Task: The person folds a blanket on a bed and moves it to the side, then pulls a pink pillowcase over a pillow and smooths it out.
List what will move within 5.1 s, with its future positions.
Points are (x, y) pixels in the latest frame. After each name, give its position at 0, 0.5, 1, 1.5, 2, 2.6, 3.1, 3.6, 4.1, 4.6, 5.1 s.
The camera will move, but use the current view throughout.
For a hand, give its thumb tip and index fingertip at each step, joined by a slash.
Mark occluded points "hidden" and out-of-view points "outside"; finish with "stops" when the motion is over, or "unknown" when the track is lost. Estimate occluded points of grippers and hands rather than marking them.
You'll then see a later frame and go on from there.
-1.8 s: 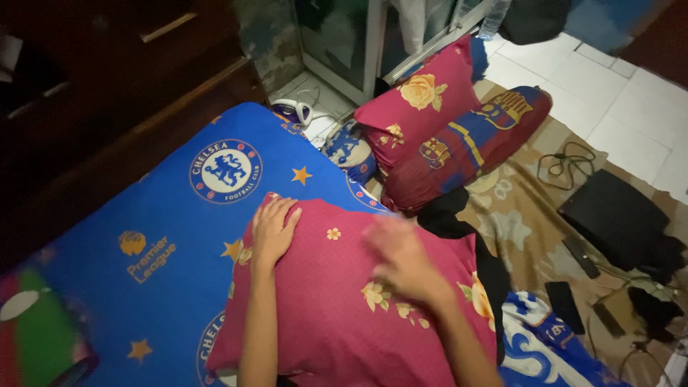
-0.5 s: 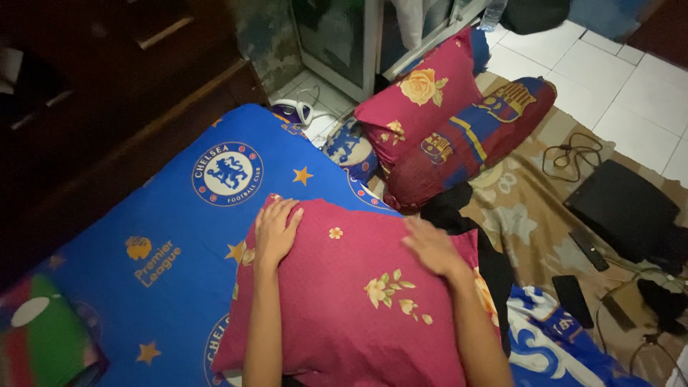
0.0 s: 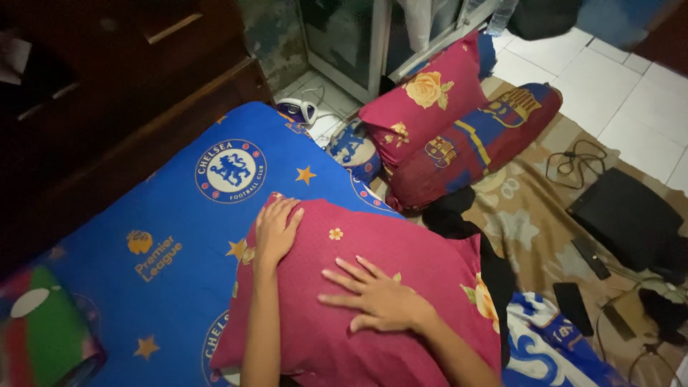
right hand: (351, 326)/(327, 287) (422, 237)/(430, 213) (368, 273)/(357, 238) (367, 294)/(351, 254) (408, 235)/(411, 214) (343, 311)/(321, 278) (413, 241)/(415, 218) (380, 272)/(368, 251) (355, 314)/(339, 266) (415, 235)/(426, 215) (350, 303)/(331, 264)

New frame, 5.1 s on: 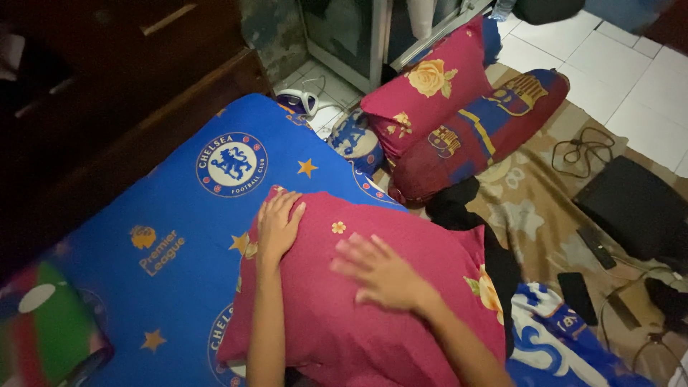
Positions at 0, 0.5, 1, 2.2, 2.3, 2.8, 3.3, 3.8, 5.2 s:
right hand: (355, 301)/(335, 262) (381, 258)/(382, 216) (392, 245)/(391, 215) (353, 315)/(333, 271) (344, 327)/(317, 290) (410, 236)/(415, 211) (375, 265)/(367, 231) (357, 304)/(342, 264) (417, 235)/(428, 211)

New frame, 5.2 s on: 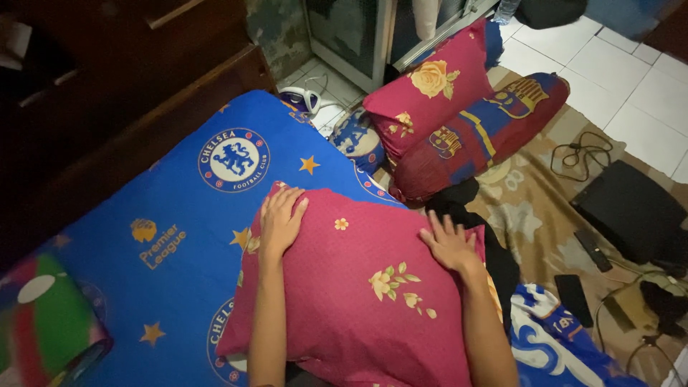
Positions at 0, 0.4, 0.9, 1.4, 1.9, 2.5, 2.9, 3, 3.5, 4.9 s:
right hand: (419, 234)/(430, 211) (357, 304)/(338, 268) (428, 234)/(431, 212) (372, 268)/(361, 234) (369, 287)/(358, 245) (422, 230)/(432, 209) (352, 309)/(331, 274) (369, 275)/(357, 241) (371, 293)/(359, 247) (417, 234)/(429, 209)

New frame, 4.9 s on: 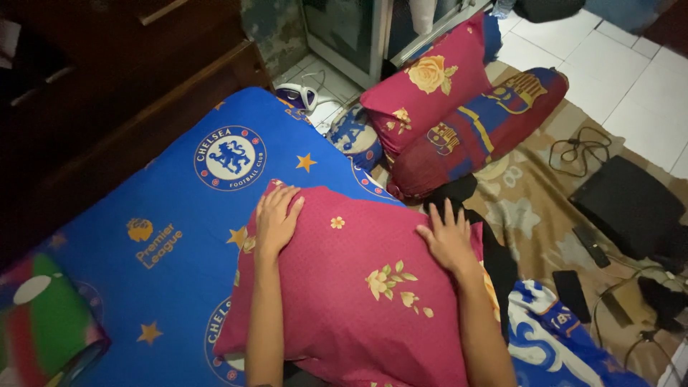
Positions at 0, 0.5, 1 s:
right hand: (413, 228)/(426, 203) (360, 274)/(347, 239) (370, 271)/(362, 232)

